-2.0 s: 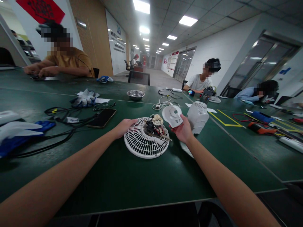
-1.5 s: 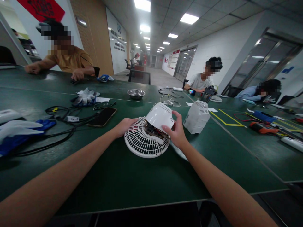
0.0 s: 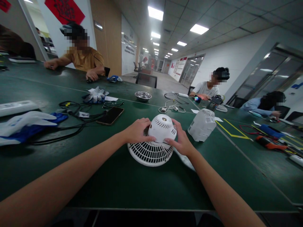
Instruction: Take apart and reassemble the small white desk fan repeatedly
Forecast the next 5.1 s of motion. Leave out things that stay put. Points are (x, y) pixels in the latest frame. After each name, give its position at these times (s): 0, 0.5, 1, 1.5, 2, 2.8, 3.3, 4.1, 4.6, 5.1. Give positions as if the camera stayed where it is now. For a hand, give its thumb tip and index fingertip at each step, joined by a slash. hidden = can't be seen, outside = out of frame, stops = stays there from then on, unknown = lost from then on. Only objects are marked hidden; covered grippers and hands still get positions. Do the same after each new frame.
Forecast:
round white fan grille with motor: (151, 148) (150, 147) (151, 147) (151, 147) (152, 144) (156, 141) (156, 141) (156, 136) (158, 130) (160, 128)
white vented motor cover: (162, 129) (162, 129) (162, 129) (162, 129) (162, 128) (162, 129) (161, 128) (166, 123) (174, 119) (171, 127)
left hand: (156, 140)/(153, 129) (155, 139)/(154, 129) (156, 138)/(155, 129) (155, 138)/(154, 129) (154, 137)/(156, 120) (155, 143)/(159, 116) (155, 143)/(159, 116) (150, 123)/(148, 115) (139, 111)/(145, 115) (149, 122)/(148, 122)
right hand: (165, 139)/(170, 119) (164, 140)/(169, 118) (163, 140)/(169, 118) (163, 140)/(169, 118) (163, 141)/(171, 117) (166, 145)/(168, 120) (167, 145)/(167, 121) (167, 134)/(175, 115) (172, 129)/(178, 118) (173, 126)/(164, 127)

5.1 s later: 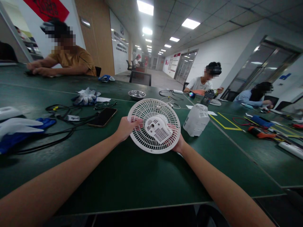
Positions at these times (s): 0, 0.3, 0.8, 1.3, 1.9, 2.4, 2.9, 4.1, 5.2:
round white fan grille with motor: (154, 126) (154, 129) (147, 124) stops
white vented motor cover: (163, 125) (174, 118) (178, 123) (179, 125) (179, 125) (179, 125) (179, 125) (188, 128) (188, 128)
stack of white motor covers: (196, 120) (196, 120) (196, 120) (196, 118) (195, 115) (197, 106) (186, 111) (197, 113) (197, 112)
right hand: (167, 123)/(158, 125) (172, 123)/(179, 114) (180, 123)/(183, 115) (192, 119)/(205, 112) (187, 123)/(200, 120) (186, 116)/(200, 113) (180, 119)/(191, 115) (197, 115)/(210, 110) (198, 114)/(213, 109)

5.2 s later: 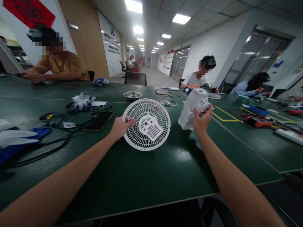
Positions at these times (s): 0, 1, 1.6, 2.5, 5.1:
round white fan grille with motor: (146, 124) (146, 124) (147, 124) (147, 124) (147, 132)
white vented motor cover: (186, 124) (165, 120) stops
stack of white motor covers: (194, 107) (191, 113) (190, 112) stops
left hand: (135, 120)/(134, 120) (135, 120)/(134, 120) (135, 120)/(134, 120) (135, 120)/(134, 120) (129, 114)/(137, 122)
right hand: (194, 109)/(209, 102) (170, 123)/(173, 118) (188, 115)/(200, 108) (190, 114)/(200, 108) (158, 130)/(168, 124)

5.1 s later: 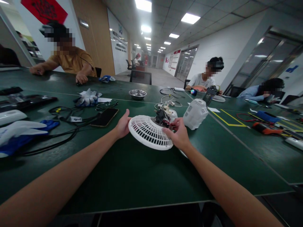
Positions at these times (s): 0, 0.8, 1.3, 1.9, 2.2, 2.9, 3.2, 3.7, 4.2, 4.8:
round white fan grille with motor: (151, 131) (149, 134) (149, 135) (150, 135) (150, 136) (150, 139) stops
white vented motor cover: (171, 117) (171, 117) (171, 115) (171, 114) (163, 114) (155, 125) (154, 125) (153, 124) stops
left hand: (133, 112)/(141, 120) (138, 120)/(140, 122) (141, 119)/(140, 119) (145, 125)/(147, 120) (148, 132)/(149, 121) (148, 135)/(150, 120) (151, 136)/(151, 122) (150, 134)/(150, 121) stops
right hand: (162, 130)/(172, 125) (174, 123)/(178, 114) unknown

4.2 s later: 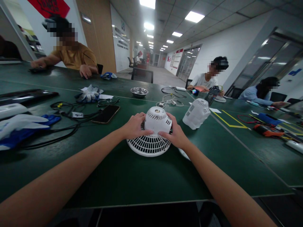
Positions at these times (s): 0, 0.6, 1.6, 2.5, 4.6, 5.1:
round white fan grille with motor: (149, 138) (149, 137) (152, 135) (152, 136) (159, 117) (155, 121)
white vented motor cover: (158, 121) (158, 121) (157, 122) (156, 122) (166, 119) (164, 122)
left hand: (152, 131)/(152, 119) (152, 131)/(151, 120) (152, 139)/(151, 107) (154, 138)/(155, 111) (143, 114)/(143, 112) (145, 117)/(144, 118)
right hand: (159, 133)/(165, 113) (160, 132)/(165, 112) (162, 137)/(165, 113) (164, 138)/(164, 113) (175, 118)/(165, 121) (168, 121)/(160, 124)

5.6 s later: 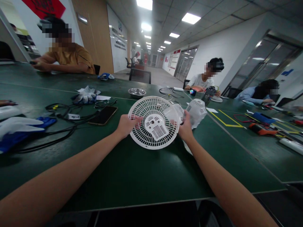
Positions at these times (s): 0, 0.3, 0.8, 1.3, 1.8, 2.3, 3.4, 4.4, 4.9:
round white fan grille with motor: (154, 122) (148, 120) stops
white vented motor cover: (175, 114) (179, 118) (179, 123) (179, 123) (179, 123) (187, 123) (191, 127) stops
stack of white motor covers: (196, 112) (196, 112) (196, 114) (197, 110) (184, 108) (197, 108) (200, 112) stops
right hand: (172, 121)/(180, 110) (177, 124)/(182, 112) (197, 117)/(210, 109) (190, 118)/(204, 114) (180, 117)/(191, 112) (192, 114)/(204, 111) (199, 113)/(210, 110) (199, 113)/(212, 110) (201, 113)/(214, 110)

